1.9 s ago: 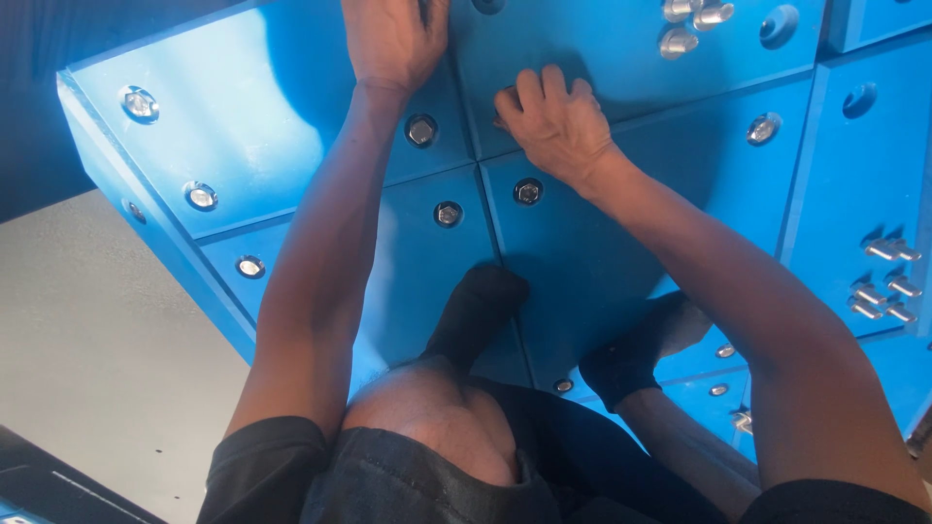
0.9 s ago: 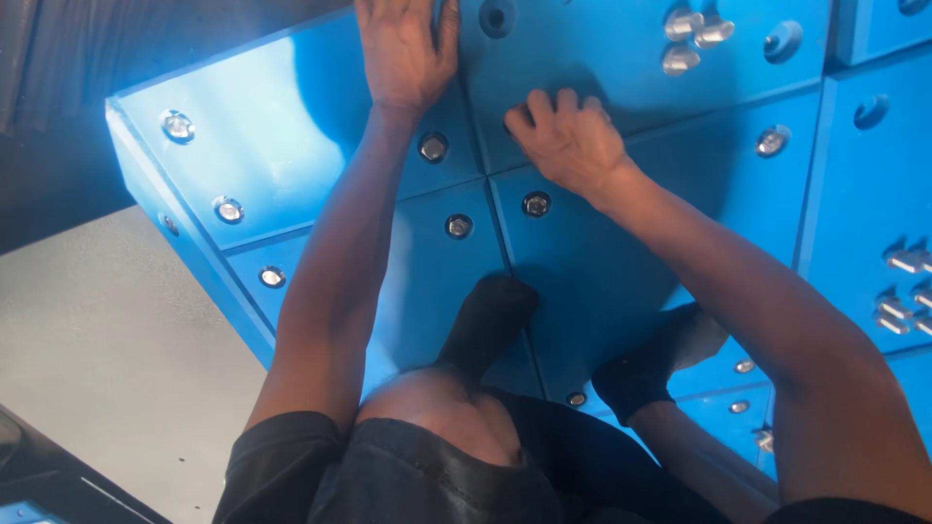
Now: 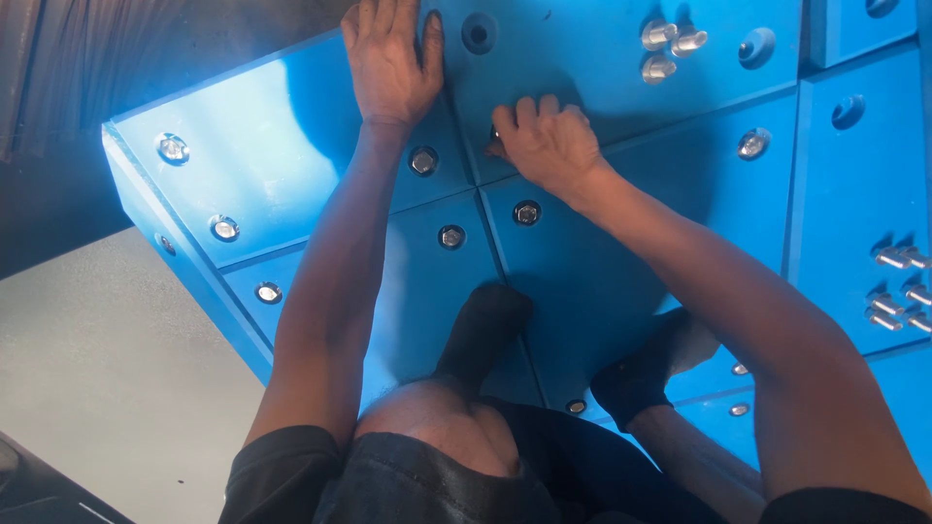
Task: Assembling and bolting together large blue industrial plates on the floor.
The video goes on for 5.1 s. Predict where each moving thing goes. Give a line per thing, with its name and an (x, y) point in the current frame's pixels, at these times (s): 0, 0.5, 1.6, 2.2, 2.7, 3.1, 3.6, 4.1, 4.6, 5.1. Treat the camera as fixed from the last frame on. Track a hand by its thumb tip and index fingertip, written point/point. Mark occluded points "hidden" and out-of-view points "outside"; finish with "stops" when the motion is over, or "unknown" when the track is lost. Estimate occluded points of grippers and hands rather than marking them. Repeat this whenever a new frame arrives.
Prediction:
silver hex bolt with washer: (658, 68) (658, 68) (658, 68) (658, 68) (658, 64) (555, 83) (474, 34) (466, 45) (470, 40) (475, 49)
right hand: (491, 154)/(517, 125) (502, 143)/(513, 124) (516, 139)/(518, 131) (555, 119)/(581, 116) (647, 80)/(679, 65) (537, 91)/(555, 72) (486, 41)/(472, 23) (467, 48)/(469, 39) (485, 47)/(483, 38) (477, 54)/(494, 33)

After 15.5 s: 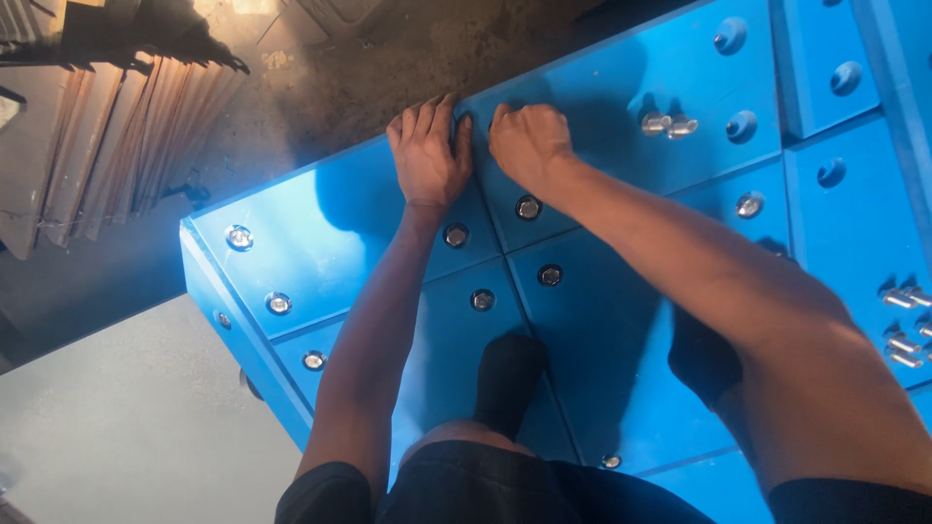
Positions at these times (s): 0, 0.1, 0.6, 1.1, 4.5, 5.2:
left hand: (468, 120)/(453, 94) (468, 120)/(453, 94) (463, 123)/(449, 92) (447, 160)/(431, 110) unknown
right hand: (510, 141)/(524, 127) (505, 135)/(520, 120) (492, 136)/(517, 137) (819, 153)/(828, 122) (745, 143)/(767, 121) (751, 133)/(768, 111)

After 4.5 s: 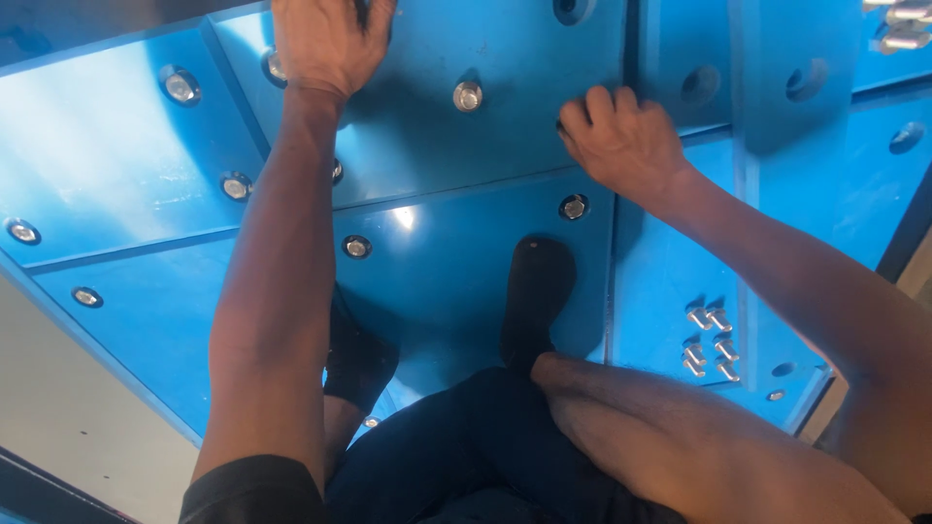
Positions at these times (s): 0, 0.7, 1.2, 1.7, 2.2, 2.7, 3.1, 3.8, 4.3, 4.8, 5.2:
silver hex bolt with washer: (467, 96) (467, 96) (467, 96) (467, 96) (467, 96) (467, 96) (465, 107) outside outside outside (553, 3)
right hand: (564, 137)/(588, 116) (568, 127)/(588, 105) (578, 124)/(579, 105) (577, 131)/(581, 111) (584, 121)/(572, 107) (546, 142)/(557, 113) (462, 118)/(466, 92) outside outside (557, 3)/outside (562, 14)/outside

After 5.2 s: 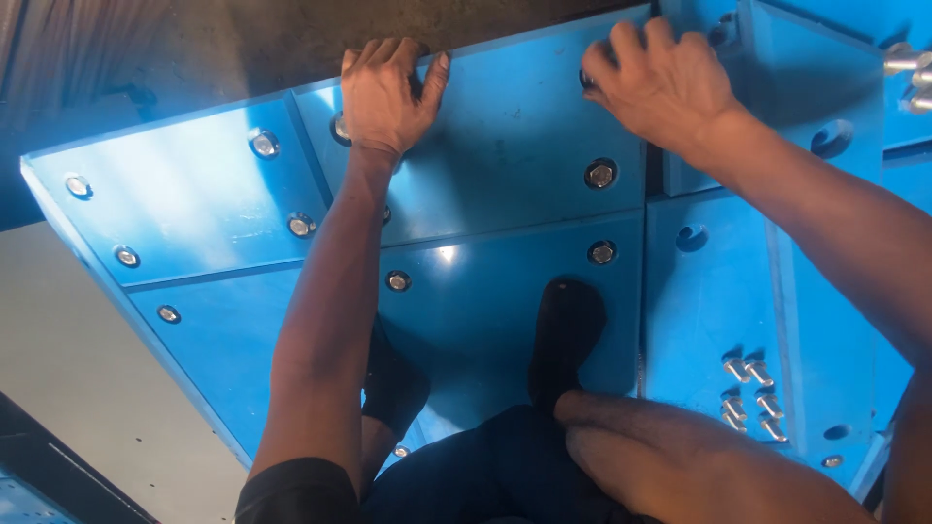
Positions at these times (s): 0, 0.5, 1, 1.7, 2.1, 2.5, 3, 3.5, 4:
left hand: (442, 58)/(419, 59) (443, 60)/(418, 64) (444, 58)/(423, 59) (442, 58)/(418, 62) (446, 58)/(422, 62) (449, 58)/(427, 62) (446, 61)/(428, 60) (448, 60)/(433, 62) (503, 55)/(482, 40)
right hand: (596, 88)/(613, 52) (593, 84)/(619, 64) (618, 65)/(600, 48) (595, 83)/(610, 57) (605, 76)/(596, 62) (613, 71)/(613, 59) (586, 76)/(617, 72) (622, 82)/(615, 65) (647, 240)/(663, 231)

